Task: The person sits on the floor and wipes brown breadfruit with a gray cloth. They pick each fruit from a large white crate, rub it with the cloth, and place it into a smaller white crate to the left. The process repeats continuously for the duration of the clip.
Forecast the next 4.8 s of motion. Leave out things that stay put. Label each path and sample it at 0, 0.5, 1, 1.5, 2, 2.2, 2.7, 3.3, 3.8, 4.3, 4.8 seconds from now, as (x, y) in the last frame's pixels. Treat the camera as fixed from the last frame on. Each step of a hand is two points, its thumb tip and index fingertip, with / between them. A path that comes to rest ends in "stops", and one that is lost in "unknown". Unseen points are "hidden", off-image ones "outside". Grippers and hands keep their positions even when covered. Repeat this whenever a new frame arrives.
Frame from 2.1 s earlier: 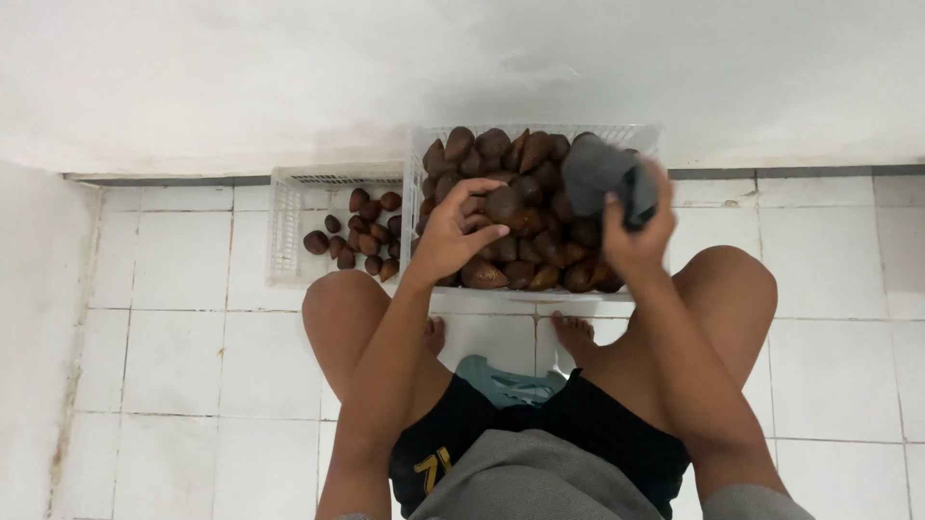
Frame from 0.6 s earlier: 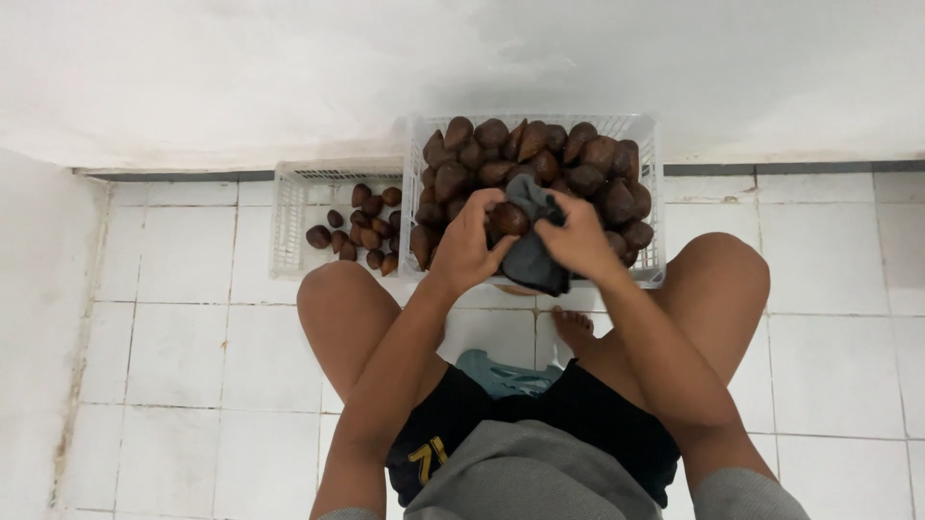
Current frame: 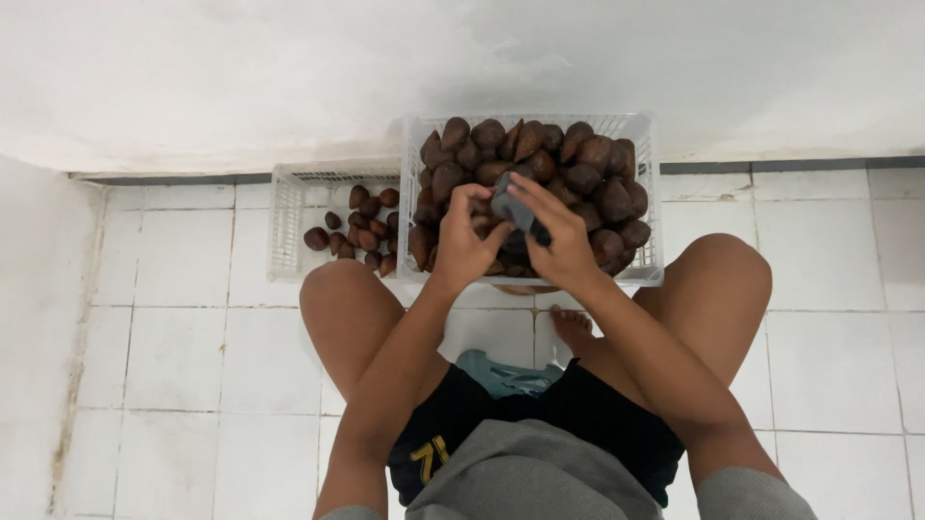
gray cloth: (517, 209) (560, 215) (518, 213) (566, 205) (578, 199) (578, 197) (580, 200) (509, 219) (536, 237) (520, 218) (526, 211)
brown teardrop-shaped fruit: (488, 217) (508, 207) (489, 217) (507, 208) (511, 212) (509, 216) (509, 221) (483, 221) (509, 218) (499, 230) (493, 216)
left hand: (509, 222)/(490, 196) (515, 224)/(501, 186) (511, 227)/(490, 197) (507, 221)/(491, 190) (508, 230)/(503, 184) (506, 233)/(507, 201) (510, 237)/(503, 214) (497, 233)/(491, 191) (513, 230)/(507, 207) (513, 230)/(497, 215) (509, 226)/(488, 197)
right hand: (529, 221)/(507, 186) (565, 199)/(568, 184) (534, 221)/(510, 190) (571, 197)/(575, 183) (594, 192)/(596, 180) (596, 191)/(599, 180) (598, 189)/(605, 177) (520, 250)/(493, 215) (543, 215)/(539, 203) (531, 224)/(513, 189) (535, 230)/(519, 196)

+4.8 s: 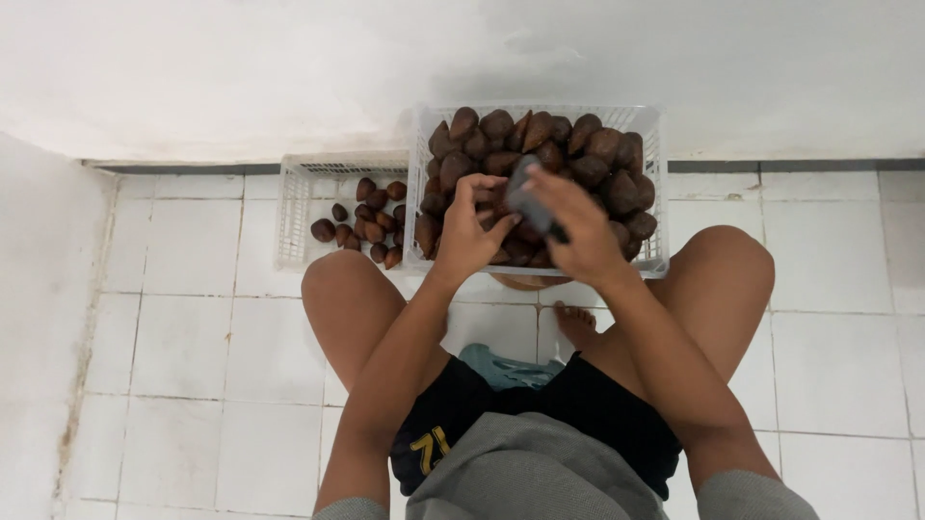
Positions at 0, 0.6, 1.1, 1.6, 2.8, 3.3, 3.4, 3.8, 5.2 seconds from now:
gray cloth: (532, 199) (557, 215) (527, 221) (539, 224) (531, 218) (574, 178) (519, 199) (537, 213) (525, 205)
brown teardrop-shaped fruit: (499, 205) (504, 202) (507, 193) (514, 194) (509, 207) (499, 188) (502, 190) (513, 195) (498, 199)
left hand: (514, 215)/(494, 186) (513, 212)/(497, 164) (508, 203)/(499, 171) (511, 206)/(506, 170) (500, 210)/(514, 200) (496, 192)/(496, 173) (502, 198)/(506, 181) (507, 199)/(506, 169) (501, 206)/(491, 191)
right hand: (540, 218)/(525, 185) (575, 191)/(583, 183) (524, 205)/(534, 189) (545, 192)/(546, 186) (534, 205)/(532, 185) (581, 185)/(604, 160) (532, 251)/(528, 185) (544, 182)/(550, 179) (528, 209)/(529, 182)

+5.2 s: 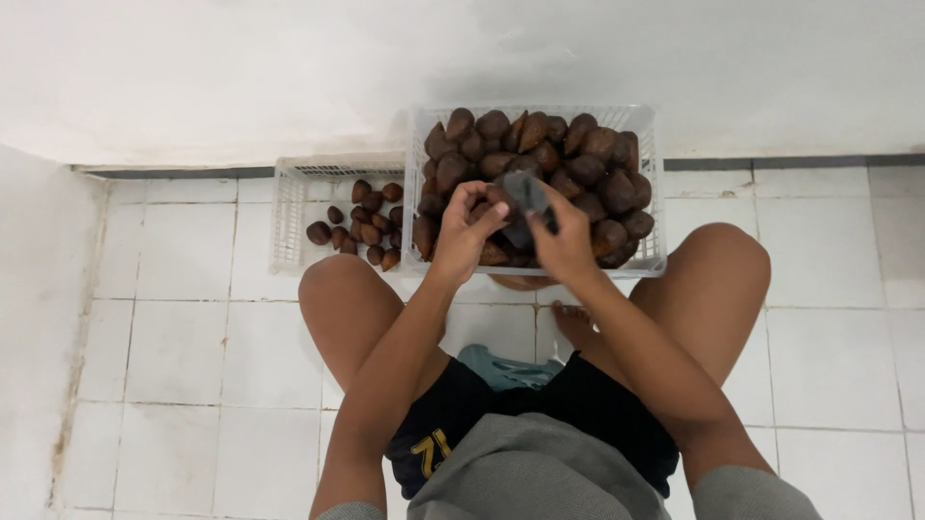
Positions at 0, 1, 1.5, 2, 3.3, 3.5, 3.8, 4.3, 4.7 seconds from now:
gray cloth: (526, 205) (536, 208) (541, 206) (443, 211) (370, 268) (394, 271) (401, 269) (372, 281) (416, 332)
brown teardrop-shaped fruit: (499, 199) (499, 200) (465, 199) (433, 212) (355, 238) (386, 246) (389, 242) hidden hidden
left hand: (502, 206)/(492, 191) (483, 195)/(499, 176) (447, 178)/(460, 173) (445, 198)/(452, 176) (196, 232)/(213, 222) (186, 227)/(207, 228) (188, 232)/(172, 206) (179, 212)/(216, 228) (254, 210)/(257, 201)
right hand: (529, 209)/(530, 181) (542, 225)/(539, 191) (555, 203)/(558, 178) (453, 240)/(438, 196) (347, 233)/(373, 236) (381, 242)/(408, 246) (390, 252)/(412, 257) (353, 261)/(369, 254) (396, 327)/(401, 302)

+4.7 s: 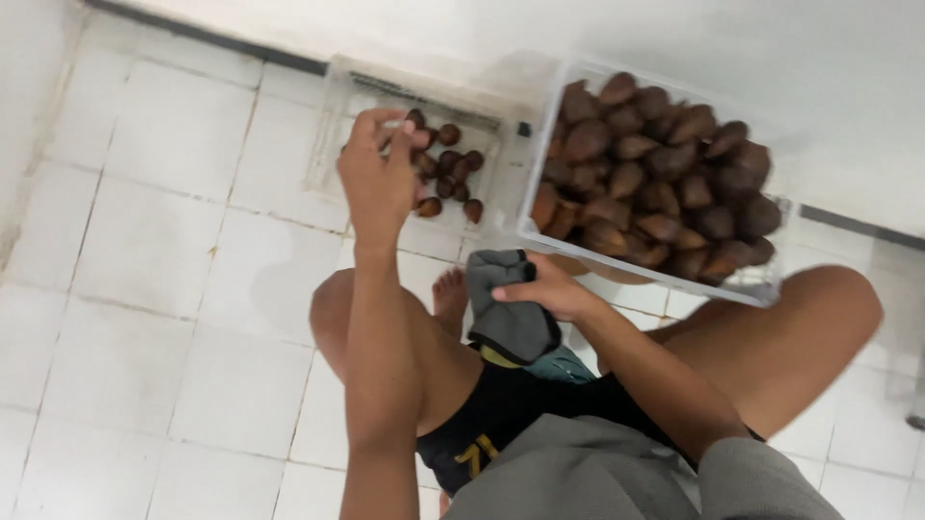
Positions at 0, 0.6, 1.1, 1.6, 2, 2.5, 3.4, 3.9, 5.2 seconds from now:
gray cloth: (509, 306) (815, 213) (871, 222) (873, 204) (845, 189) (700, 199) (696, 226) (700, 214) (713, 215)
brown teardrop-shaped fruit: hidden hidden hidden (731, 181) (695, 195) (660, 212) (688, 208) (663, 215) (653, 219)
left hand: (405, 125)/(409, 114) (594, 173)/(564, 199) (706, 197)/(714, 176) (723, 193)/(743, 166) (688, 209)/(695, 175) (672, 218)/(667, 192) (685, 221)/(677, 198) (674, 225)/(658, 204) (675, 224)/(656, 213)
right hand: (491, 297)/(493, 269) (873, 187)/(840, 174) (923, 201)/(909, 200) outside/(910, 183) (843, 194)/(896, 191) (716, 192)/(708, 173) (728, 183)/(706, 201) (708, 204)/(709, 186) (713, 227)/(735, 188)

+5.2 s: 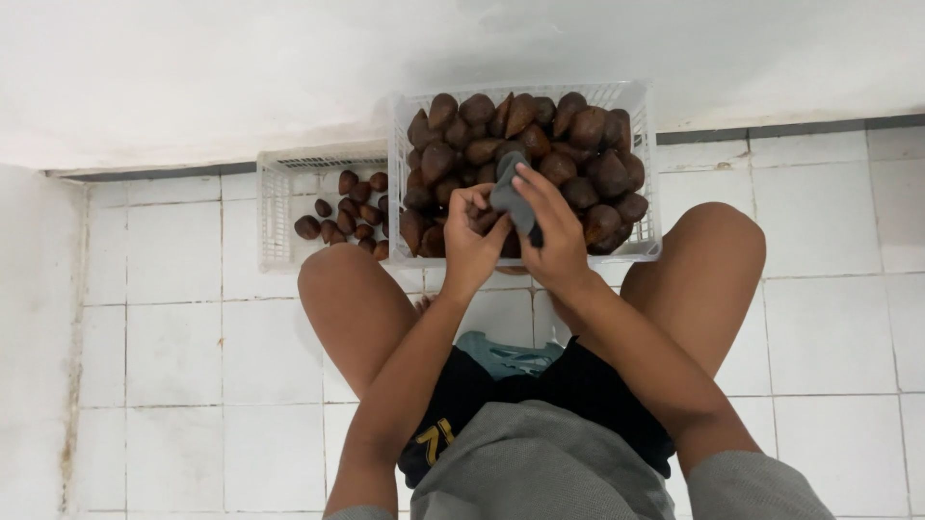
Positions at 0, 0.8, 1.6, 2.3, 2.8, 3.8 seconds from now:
gray cloth: (515, 199) (533, 206) (506, 209) (518, 211) (579, 181) (553, 200)
brown teardrop-shaped fruit: (487, 215) (512, 213) (474, 210) (489, 216) (489, 196) (514, 218)
left hand: (511, 213)/(485, 209) (519, 220)/(506, 223) (498, 212)/(477, 191) (513, 216)/(493, 195) (487, 207)/(458, 194) (521, 230)/(519, 190)
right hand: (528, 208)/(514, 171) (529, 191)/(528, 184) (515, 215)/(493, 196) (528, 208)/(512, 186) (625, 146)/(604, 149) (569, 186)/(568, 178)

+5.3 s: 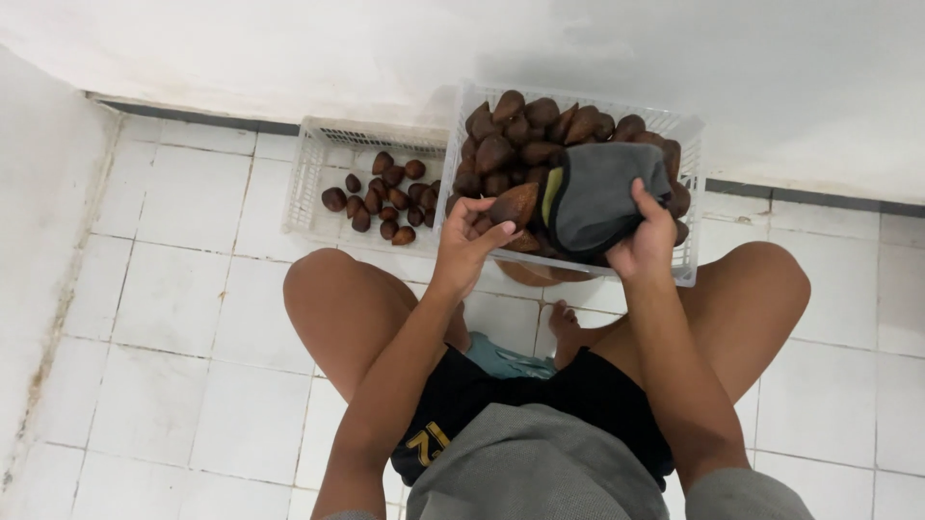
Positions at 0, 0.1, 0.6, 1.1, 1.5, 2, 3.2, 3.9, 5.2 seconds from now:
gray cloth: (604, 198) (612, 188) (565, 203) (642, 212) (575, 215) (634, 226) (561, 205) (595, 200) (644, 204)
brown teardrop-shaped fruit: (513, 207) (513, 205) (528, 214) (580, 209) (528, 226) (581, 217) (532, 198) (527, 200) (538, 211)
left hand: (509, 226)/(494, 207) (511, 226)/(495, 206) (554, 223)/(549, 187) (577, 222)/(572, 189) (560, 231)/(554, 205) (579, 228)/(577, 202) (547, 209)/(540, 194) (530, 200)/(527, 176) (545, 217)/(547, 188)
right hand: (635, 175)/(627, 175) (648, 186)/(658, 188) (563, 241)/(562, 202) (680, 202)/(657, 191) (571, 264)/(565, 215) (655, 246)/(663, 229) (560, 223)/(564, 190) (608, 210)/(612, 192) (682, 190)/(674, 189)

